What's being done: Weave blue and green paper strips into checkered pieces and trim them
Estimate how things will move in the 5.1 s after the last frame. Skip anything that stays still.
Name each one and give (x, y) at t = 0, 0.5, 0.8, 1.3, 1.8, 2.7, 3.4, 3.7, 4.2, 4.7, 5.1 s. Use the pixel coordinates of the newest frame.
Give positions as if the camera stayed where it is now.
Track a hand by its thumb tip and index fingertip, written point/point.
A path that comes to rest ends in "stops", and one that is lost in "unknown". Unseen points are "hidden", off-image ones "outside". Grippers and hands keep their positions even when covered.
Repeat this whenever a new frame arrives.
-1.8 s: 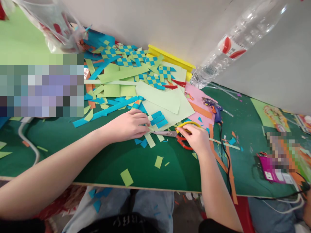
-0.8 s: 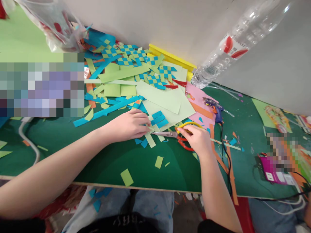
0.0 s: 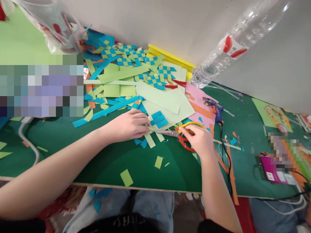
red and yellow scissors: (180, 134) (180, 134) (181, 134) (193, 121) (193, 121) (195, 124) stops
left hand: (146, 131)/(148, 132) (146, 132)/(148, 132) (146, 132)/(148, 132) (146, 132)/(150, 133) (146, 128)/(151, 128) (148, 127)/(146, 117) (150, 121)/(147, 116) (150, 122)/(147, 117) (151, 123)/(147, 119) (150, 120)/(147, 116) (149, 120)/(147, 115)
right hand: (181, 128)/(184, 132) (181, 129)/(184, 131) (181, 128)/(184, 131) (196, 120)/(198, 122) (196, 122)/(199, 118) (154, 128)/(155, 122) (154, 129)/(152, 124) (154, 129)/(152, 125) (154, 129)/(152, 129) (151, 135)/(146, 129) (153, 133)/(147, 129)

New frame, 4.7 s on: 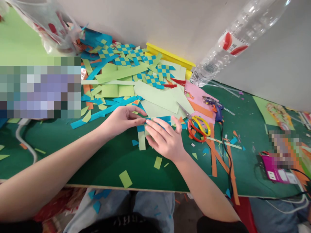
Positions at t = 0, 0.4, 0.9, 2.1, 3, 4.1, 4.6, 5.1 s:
blue and green woven paper piece: (147, 126) (147, 125) (148, 125) (150, 125) (151, 109) (150, 113) (154, 119) (156, 118)
left hand: (148, 121)/(146, 117) (147, 120)/(146, 115) (148, 121)/(146, 117) (149, 122)/(147, 118) (144, 115)/(141, 109) (147, 121)/(144, 113) (151, 128)/(150, 118) (152, 127)/(148, 124)
right hand: (150, 135)/(145, 130) (152, 134)/(146, 130) (151, 135)/(145, 133) (153, 135)/(149, 137) (165, 130)/(165, 129) (160, 129)/(159, 127) (154, 130)/(155, 128) (156, 128)/(158, 131)

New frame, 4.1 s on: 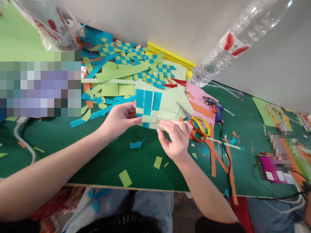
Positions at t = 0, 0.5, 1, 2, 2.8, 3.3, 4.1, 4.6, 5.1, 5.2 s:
blue and green woven paper piece: (151, 113) (155, 119) (156, 118) (160, 115) (161, 117) (162, 118) (160, 113) stops
left hand: (147, 120)/(145, 113) (151, 128)/(151, 117) (153, 127)/(148, 124) (150, 120)/(147, 120) (151, 124)/(147, 122) (151, 123)/(148, 124) (146, 114)/(145, 117) (147, 117)/(147, 116) (148, 121)/(146, 118) (149, 123)/(145, 120)
right hand: (160, 129)/(159, 127) (155, 130)/(155, 128) (156, 128)/(158, 131) (161, 125)/(160, 125) (160, 127)/(162, 124) (159, 127)/(160, 128) (163, 124)/(163, 121) (166, 123)/(165, 121) (165, 125)/(164, 122) (165, 125)/(164, 123)

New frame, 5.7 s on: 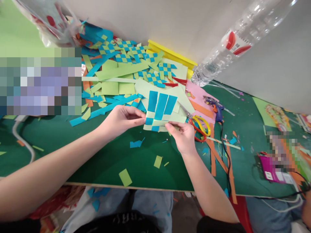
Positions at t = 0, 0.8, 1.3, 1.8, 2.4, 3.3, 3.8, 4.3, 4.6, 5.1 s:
blue and green woven paper piece: (161, 113) (163, 117) (160, 119) (158, 115) (157, 116) (156, 121) (162, 123) (155, 129) (154, 122) (154, 120)
left hand: (148, 122)/(146, 120) (150, 117)/(150, 121) (152, 127)/(144, 132) (150, 122)/(137, 129) (151, 123)/(141, 129) (151, 125)/(148, 127) (151, 123)/(152, 114) (152, 122)/(147, 132) (154, 125)/(155, 127) (153, 125)/(152, 128)
right hand: (165, 125)/(163, 125) (163, 127)/(165, 126) (160, 127)/(161, 129) (164, 126)/(163, 124) (164, 126)/(164, 125) (168, 124)/(173, 111) (169, 125)/(170, 124) (160, 140)/(152, 143) (154, 140)/(151, 138) (155, 134)/(152, 134)

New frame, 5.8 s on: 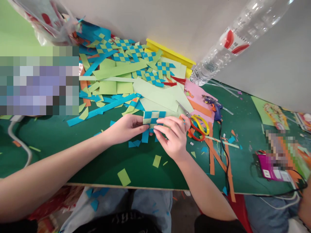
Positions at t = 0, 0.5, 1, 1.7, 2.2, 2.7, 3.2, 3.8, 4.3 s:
blue and green woven paper piece: (153, 122) (152, 120) (151, 119) (146, 117) stops
left hand: (151, 128)/(150, 132) (152, 126)/(153, 126) (152, 126)/(144, 130) (148, 119)/(146, 112) (148, 124)/(142, 113) (148, 124)/(145, 116) stops
right hand: (156, 129)/(154, 130) (157, 131)/(152, 131) (156, 131)/(152, 132) (169, 124)/(172, 117) (152, 131)/(154, 123) (153, 128)/(152, 128) (152, 129)/(152, 124) (152, 131)/(151, 126) (166, 125)/(152, 129)

